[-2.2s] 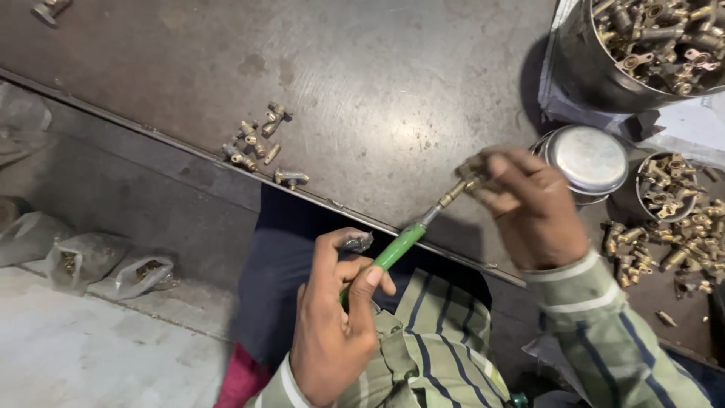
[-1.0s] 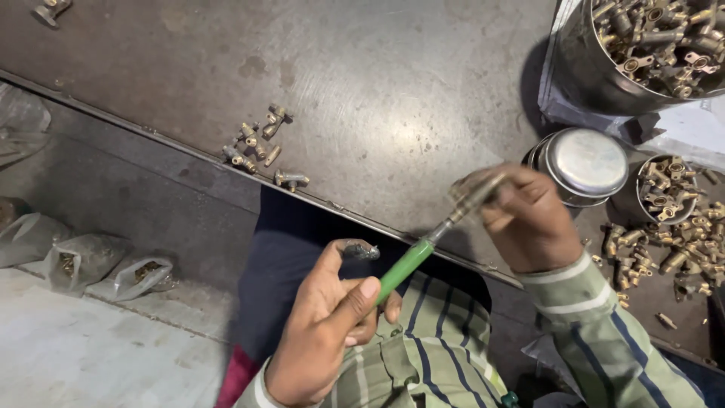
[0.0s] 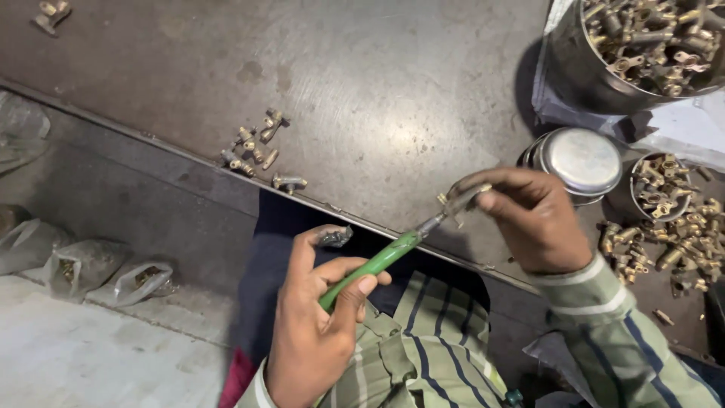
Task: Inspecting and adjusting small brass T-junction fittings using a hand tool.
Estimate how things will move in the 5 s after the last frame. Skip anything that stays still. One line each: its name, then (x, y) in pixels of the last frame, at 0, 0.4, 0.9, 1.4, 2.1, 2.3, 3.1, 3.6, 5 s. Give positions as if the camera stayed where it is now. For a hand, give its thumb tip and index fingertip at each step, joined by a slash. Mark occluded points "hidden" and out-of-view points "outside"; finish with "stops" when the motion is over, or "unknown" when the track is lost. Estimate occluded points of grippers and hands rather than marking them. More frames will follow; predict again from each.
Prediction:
green-handled hand tool: (383, 261) (372, 252) (311, 256) (249, 270) (348, 253) (335, 255) (337, 264) (418, 276) (451, 270)
brass T-junction fitting: (460, 202) (703, 73) hidden hidden hidden hidden hidden hidden hidden
brass T-junction fitting: (289, 182) (289, 182) (289, 182) (312, 198) (409, 203) (394, 219) (377, 214) (448, 264) (475, 236)
left hand: (370, 277)/(346, 231) (358, 269)/(337, 229) (298, 286)/(278, 259) (240, 300)/(209, 282) (327, 278)/(326, 232) (330, 285)/(326, 253) (330, 281)/(306, 244) (383, 283)/(363, 224) (428, 299)/(389, 228)
right hand: (479, 202)/(466, 190) outside (385, 178)/(378, 167) (321, 184)/(314, 174) (417, 199)/(397, 188) (397, 214)/(379, 210) (377, 209)/(369, 194) (428, 239)/(407, 226) (443, 230)/(434, 222)

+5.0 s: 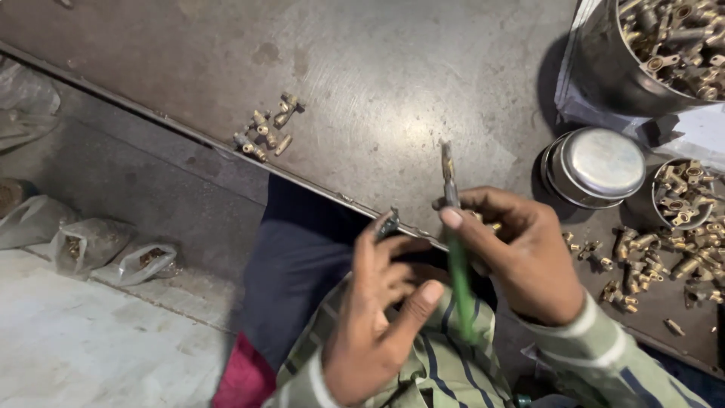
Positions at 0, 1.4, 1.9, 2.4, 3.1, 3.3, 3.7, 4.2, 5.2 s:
green-handled hand tool: (458, 261) (409, 234) (408, 240) (408, 247) (393, 245) (408, 233) (412, 252) (407, 245) (363, 244)
brass T-junction fitting: (485, 227) (460, 200) (467, 191) (473, 187) (461, 195) (463, 192) (500, 162) (470, 205) hidden
left hand: (434, 286)/(397, 214) (357, 248)/(375, 238) (399, 255)/(375, 228) (395, 262)/(382, 234) (376, 260)/(362, 222) (391, 255)/(378, 220) (387, 264)/(377, 221) (377, 266)/(375, 238) (360, 257)/(331, 221)
right hand: (453, 219)/(443, 211) (472, 190)/(461, 184) (485, 184)/(469, 175) (494, 178)/(477, 176) (478, 195)/(462, 185) (486, 191)/(470, 179) (530, 161)/(512, 162) (518, 185)/(460, 171) (704, 36)/(689, 37)

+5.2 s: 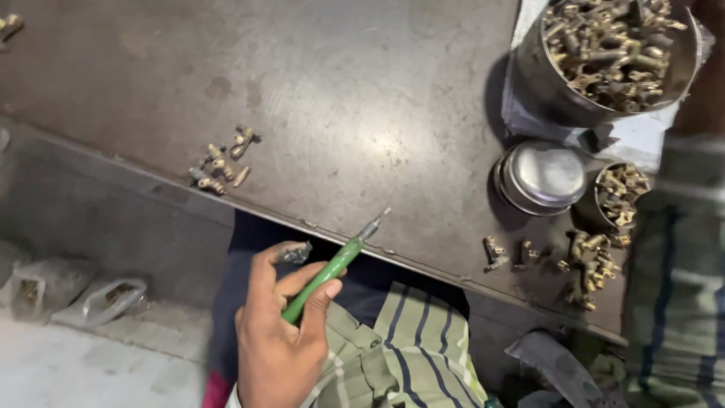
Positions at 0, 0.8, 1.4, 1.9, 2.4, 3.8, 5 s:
green-handled hand tool: (333, 267) (226, 291) (341, 251) (328, 299) (313, 275) (492, 333) (356, 269)
brass T-junction fitting: (242, 141) (218, 151) (368, 224) (345, 280) (336, 247) hidden (450, 197)
left hand: (330, 281)/(300, 247) (222, 311)/(188, 289) (326, 282)/(320, 241) (325, 311)/(303, 265) (315, 284)/(293, 257) (377, 293)/(391, 234) (337, 289)/(319, 258)
right hand: (638, 52)/(626, 52) (251, 143)/(263, 129) (404, 216)/(389, 186) (386, 266)/(354, 244) (435, 159)/(419, 148) (445, 282)/(417, 258) (482, 174)/(455, 162)

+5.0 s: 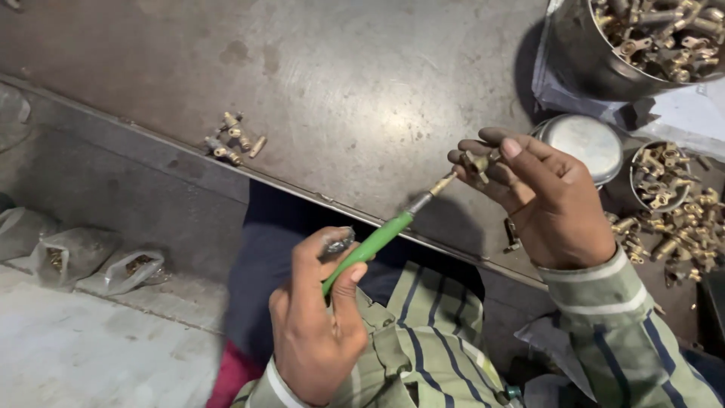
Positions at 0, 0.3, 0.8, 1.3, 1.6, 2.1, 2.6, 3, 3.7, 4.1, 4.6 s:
green-handled hand tool: (375, 243) (392, 236) (386, 250) (403, 226) (404, 242) (398, 242) (388, 247) (375, 239) (261, 257) (248, 262) (357, 223)
brass T-junction fitting: (478, 165) (465, 183) (467, 202) (462, 179) (466, 189) (470, 191) (458, 196) hidden hidden hidden hidden
brass T-junction fitting: (236, 130) (236, 130) (236, 130) (236, 130) (236, 130) (236, 130) (236, 130) (236, 130) (236, 130) (289, 121) (403, 189)
small tapered brass plug: (257, 146) (257, 146) (257, 146) (257, 146) (257, 146) (257, 146) (257, 146) (257, 146) (257, 146) (270, 164) (280, 170)
left hand: (355, 262)/(339, 230) (364, 257)/(355, 213) (353, 251)/(339, 213) (381, 245)/(377, 213) (381, 262)/(374, 221) (382, 255)/(364, 213) (372, 262)/(358, 217) (364, 251)/(342, 209) (252, 285)/(225, 264) (243, 283)/(205, 258) (326, 262)/(334, 214)
right hand: (508, 149)/(479, 138) (486, 182)/(461, 151) (487, 198)/(471, 167) (480, 178)/(464, 169) (483, 180)/(471, 172) (481, 191)/(465, 175) (469, 205)/(456, 182) (674, 58)/(664, 40) (247, 128)/(248, 114) (286, 140)/(275, 108) (408, 196)/(388, 176)

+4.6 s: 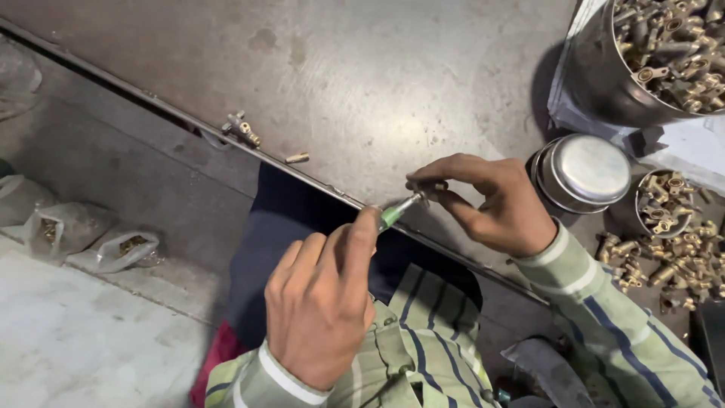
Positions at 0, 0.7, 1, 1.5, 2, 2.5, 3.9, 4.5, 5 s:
green-handled hand tool: (387, 218) (360, 247) (399, 249) (520, 304) (524, 322) (522, 320) (419, 233) (403, 253) (427, 245)
brass T-junction fitting: (426, 190) (396, 203) (454, 255) hidden hidden hidden (492, 185) (486, 215) (487, 199)
left hand: (350, 254)/(368, 205) (356, 256)/(334, 215) (385, 257)/(364, 210) (395, 266)/(399, 207) (406, 271)/(440, 214) (417, 272)/(433, 214) (388, 253)/(386, 226) (379, 262)/(367, 220) (415, 261)/(404, 215)
right hand: (431, 197)/(415, 176) (402, 203)/(392, 189) (450, 219)/(428, 214) (487, 255)/(464, 222) (483, 270)/(457, 240) (483, 268)/(460, 233) (528, 175)/(503, 159) (514, 214)/(501, 183) (509, 202)/(494, 188)

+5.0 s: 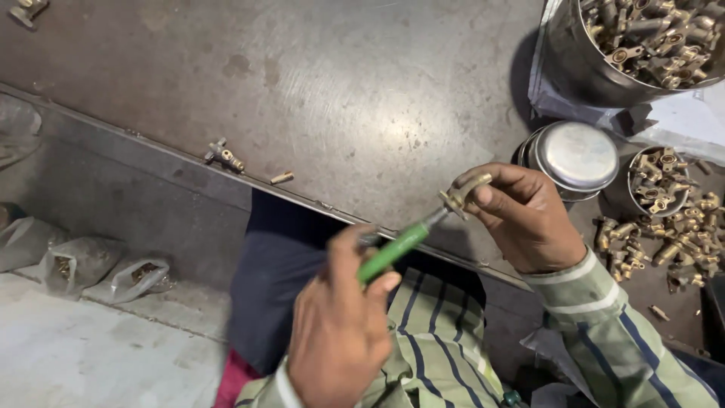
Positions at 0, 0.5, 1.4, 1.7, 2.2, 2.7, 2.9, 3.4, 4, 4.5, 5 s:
green-handled hand tool: (394, 249) (392, 252) (391, 240) (402, 256) (388, 245) (374, 261) (386, 243) (405, 267) (370, 250) (327, 258) (233, 288)
brass T-junction fitting: (464, 193) (481, 176) (461, 190) (505, 153) (456, 200) (538, 143) (488, 180) (473, 214) (557, 105) hidden hidden
left hand: (386, 266)/(365, 223) (381, 267)/(367, 231) (384, 256)/(366, 217) (376, 266)/(378, 228) (354, 261)/(356, 247) (370, 268)/(343, 236) (363, 259)/(351, 247) (375, 275)/(359, 246) (367, 261)/(332, 232) (325, 272)/(292, 245) (232, 308)/(191, 295)
right hand: (484, 194)/(467, 181) (503, 171)/(483, 170) (485, 185)/(467, 173) (539, 147)/(517, 146) (483, 178)/(452, 164) (570, 141)/(553, 124) (509, 184)/(494, 162) (489, 220)/(477, 196) (574, 116)/(579, 105) (454, 117)/(449, 112) (225, 171)/(228, 158)

